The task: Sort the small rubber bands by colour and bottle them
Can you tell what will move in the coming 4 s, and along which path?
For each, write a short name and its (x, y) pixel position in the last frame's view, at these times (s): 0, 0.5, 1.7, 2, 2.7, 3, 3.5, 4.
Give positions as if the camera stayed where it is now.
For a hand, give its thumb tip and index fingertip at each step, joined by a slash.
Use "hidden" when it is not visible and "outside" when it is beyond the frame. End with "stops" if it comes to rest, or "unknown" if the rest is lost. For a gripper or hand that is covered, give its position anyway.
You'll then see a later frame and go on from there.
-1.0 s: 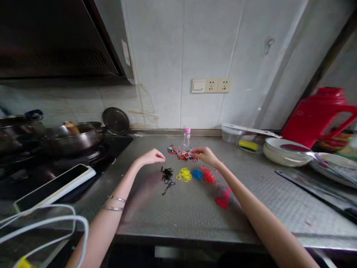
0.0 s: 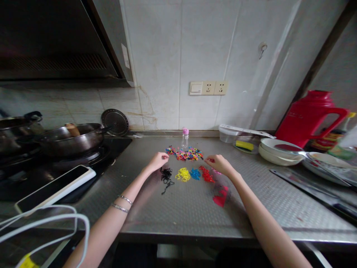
small pink rubber band: hidden hidden (186, 153) (190, 156) (191, 157) (190, 157) (211, 150) (210, 151)
left hand: (168, 159)/(170, 159) (178, 157)/(178, 155) (186, 153)/(186, 154) (190, 157)/(190, 157) (190, 155)/(190, 155) (189, 155)/(189, 155) (204, 158)/(203, 159) (204, 156)/(207, 154)
right hand: (206, 161)/(206, 164) (204, 162)/(205, 165) (194, 158)/(192, 153) (192, 157)/(191, 156) (193, 158)/(191, 158) (193, 159)/(192, 160) (214, 147)/(212, 145) (212, 148)/(211, 146)

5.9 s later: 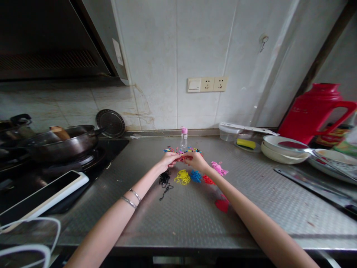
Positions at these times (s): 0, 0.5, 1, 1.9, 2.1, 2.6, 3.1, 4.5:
left hand: (183, 155)/(181, 159) (183, 154)/(180, 158) (184, 154)/(182, 155) (187, 165)/(190, 165) (189, 166)/(193, 168) (197, 164)/(199, 166) (190, 157)/(193, 157) (168, 155)/(169, 157)
right hand: (183, 161)/(180, 159) (187, 161)/(180, 155) (185, 158)/(181, 153) (208, 165)/(204, 165) (207, 161)/(202, 161) (211, 155)/(207, 155) (203, 159)/(201, 157) (186, 158)/(182, 157)

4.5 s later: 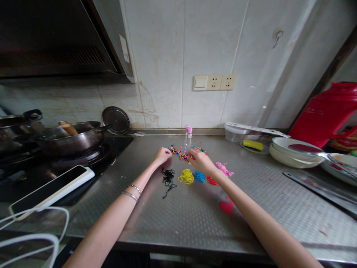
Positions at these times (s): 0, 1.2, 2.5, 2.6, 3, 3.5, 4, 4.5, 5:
left hand: (172, 154)/(173, 156) (177, 158)/(179, 160) (194, 148)/(196, 150) (188, 145)/(189, 147) (181, 152)/(181, 154) (190, 164)/(190, 164) (190, 162)/(191, 163) (187, 164)/(187, 162) (175, 153)/(174, 154)
right hand: (190, 158)/(186, 156) (210, 152)/(207, 150) (208, 155)/(209, 157) (209, 155)/(209, 157) (212, 153)/(211, 154) (214, 164)/(212, 164) (213, 158)/(211, 159) (201, 160)/(194, 155) (199, 160)/(198, 160)

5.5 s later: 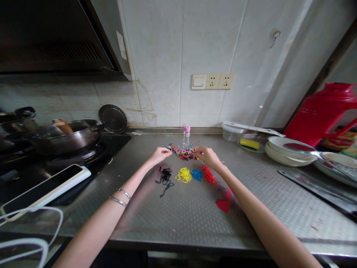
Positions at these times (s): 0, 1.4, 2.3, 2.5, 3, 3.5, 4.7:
left hand: (174, 153)/(173, 154) (184, 170)/(185, 169) (181, 162)/(183, 161) (176, 160)/(177, 160) (164, 157)/(163, 159) stops
right hand: (195, 154)/(194, 154) (190, 155)/(189, 155) (184, 161)/(181, 160) (190, 157)/(188, 156) (194, 158)/(189, 157) (194, 161)/(187, 159) (194, 154)/(191, 150)

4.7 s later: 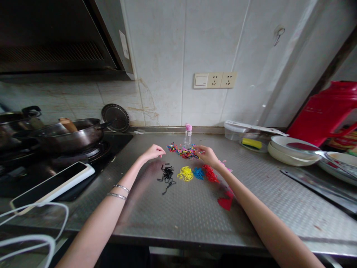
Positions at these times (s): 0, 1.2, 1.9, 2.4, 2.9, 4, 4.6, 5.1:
left hand: (166, 153)/(165, 155) (180, 154)/(180, 154) (173, 152)/(175, 153) (168, 152)/(169, 153) (168, 153)/(170, 154) (168, 152)/(170, 155) (169, 153)/(170, 154) (180, 154)/(180, 154)
right hand: (196, 153)/(193, 149) (196, 154)/(193, 154) (208, 161)/(205, 162) (207, 150)/(203, 149) (205, 151)/(201, 152) (207, 151)/(203, 149) (223, 161)/(215, 159) (211, 152)/(207, 153)

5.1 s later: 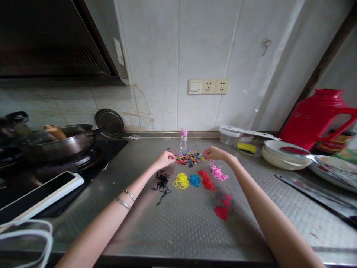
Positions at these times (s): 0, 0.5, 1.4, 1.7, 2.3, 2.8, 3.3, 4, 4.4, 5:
small red rubber band: hidden hidden (178, 160) (183, 175) (182, 179) (184, 178) (190, 170) (207, 171) hidden hidden
left hand: (176, 160)/(176, 161) (179, 162)/(180, 164) (179, 159)/(179, 160) (182, 175)/(181, 175) (178, 162)/(177, 163) (183, 181)/(183, 178) (189, 171)/(189, 171) (206, 173)/(208, 173) (185, 151)/(186, 152) (173, 154)/(173, 156)

